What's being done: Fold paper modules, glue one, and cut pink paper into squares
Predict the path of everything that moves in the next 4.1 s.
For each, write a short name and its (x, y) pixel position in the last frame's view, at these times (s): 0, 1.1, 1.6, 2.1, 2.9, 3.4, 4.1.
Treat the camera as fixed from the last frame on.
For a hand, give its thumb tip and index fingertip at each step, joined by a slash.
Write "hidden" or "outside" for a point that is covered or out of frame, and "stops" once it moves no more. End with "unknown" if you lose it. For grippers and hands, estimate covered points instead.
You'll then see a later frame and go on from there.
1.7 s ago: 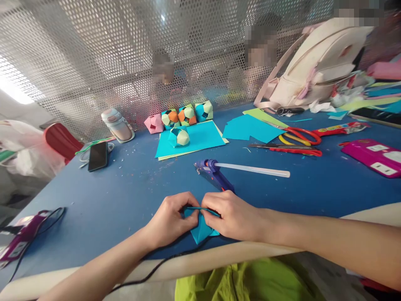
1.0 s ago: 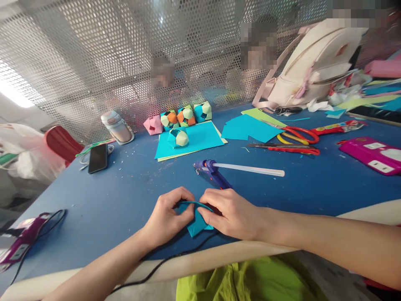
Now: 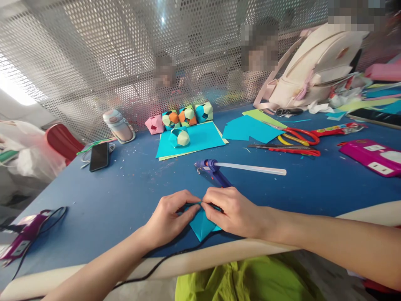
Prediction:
folded blue paper module: (202, 222) (196, 206) (195, 201) (196, 202) (194, 206) (194, 208) (189, 198)
left hand: (197, 205)/(202, 207) (190, 200)/(184, 199) (188, 198)/(198, 194) (195, 205)/(202, 198) (198, 201)/(201, 204) (197, 201)/(200, 208) (189, 190)/(190, 195)
right hand: (205, 204)/(211, 215) (200, 207)/(204, 207) (197, 210)/(200, 203) (204, 201)/(215, 209) (204, 203)/(213, 213) (202, 206)/(212, 216) (201, 206)/(212, 215)

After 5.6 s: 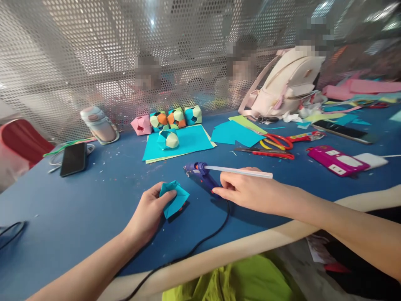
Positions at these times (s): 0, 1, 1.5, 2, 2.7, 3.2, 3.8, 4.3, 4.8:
folded blue paper module: (175, 198) (169, 192) (169, 195) stops
purple hot glue gun: (202, 173) (198, 189) (196, 191) (197, 195) stops
right hand: (214, 190)/(229, 192) (196, 197)/(200, 196) (197, 198)/(203, 200) (199, 201)/(203, 201) stops

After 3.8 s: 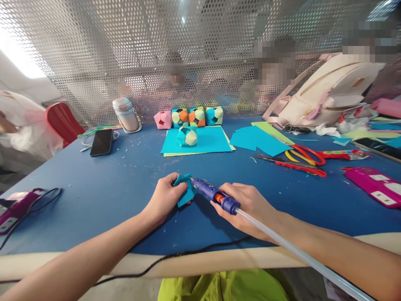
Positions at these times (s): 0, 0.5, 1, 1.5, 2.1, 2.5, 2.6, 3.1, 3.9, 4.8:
folded blue paper module: (185, 189) (187, 190) (187, 191) (185, 187) (188, 191) (189, 192) (192, 194) (197, 203) (199, 208) (200, 218)
purple hot glue gun: (216, 195) (216, 194) (217, 195) (222, 188) (219, 171) (222, 174) stops
left hand: (190, 184)/(187, 186) (190, 186)/(187, 188) (189, 186)/(186, 189) (189, 182)/(186, 184) (195, 184)/(192, 186) (196, 185)/(192, 188) (198, 186)/(193, 190) (203, 195)/(200, 198) (204, 194)/(197, 196) (200, 201)/(200, 203)
right hand: (217, 202)/(221, 202) (217, 201)/(222, 201) (217, 202)/(222, 202) (218, 197)/(225, 200) (215, 176)/(215, 174) (228, 202)/(245, 212) (222, 207)/(228, 208) (205, 193)/(211, 199) (208, 197)/(205, 202) (208, 204)/(215, 214)

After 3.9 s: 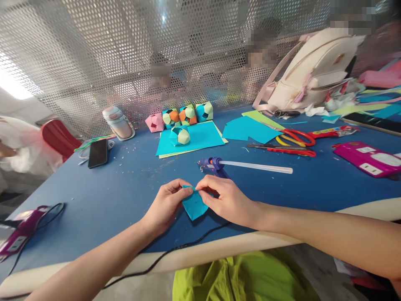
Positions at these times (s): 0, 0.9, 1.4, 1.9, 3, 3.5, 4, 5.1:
folded blue paper module: (194, 203) (196, 213) (200, 215) (183, 194) (175, 175) (176, 175) (174, 172) (180, 174)
left hand: (197, 190)/(192, 193) (195, 197)/(196, 199) (194, 199)/(199, 200) (177, 185)/(181, 184) (170, 165)/(172, 167) (171, 167)/(174, 169) (169, 167)/(173, 163) (173, 173)/(175, 171)
right hand: (202, 192)/(199, 197) (203, 199)/(209, 206) (200, 200)/(204, 205) (269, 204)/(272, 208) (229, 153)/(229, 157) (233, 156)/(230, 158) (231, 154)/(228, 157) (213, 176)/(216, 177)

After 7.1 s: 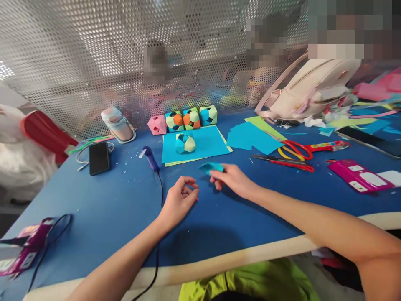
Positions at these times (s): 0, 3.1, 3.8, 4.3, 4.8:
folded blue paper module: (211, 169) (202, 163) stops
black smartphone: (99, 158) hidden hidden (138, 194) (140, 195)
right hand: (209, 171)/(213, 176) (215, 180)/(212, 181) (139, 206)/(140, 196) (136, 220)/(141, 194) (141, 182)/(134, 186)

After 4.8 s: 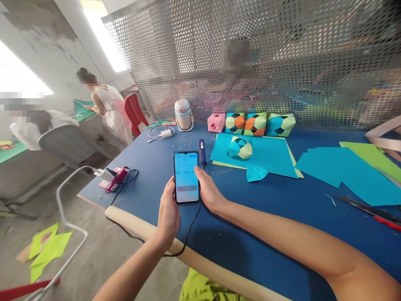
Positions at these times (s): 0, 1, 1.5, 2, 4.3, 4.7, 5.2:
black smartphone: (187, 176) (177, 168) (175, 158) hidden (164, 141) stops
left hand: (174, 181)/(182, 171) (185, 185)/(169, 166) (184, 178)/(164, 156) unknown
right hand: (195, 166)/(186, 167) (189, 155)/(176, 158) (186, 148)/(174, 149) (182, 147)/(176, 152) outside (282, 204)/(277, 181) (284, 204)/(276, 183)

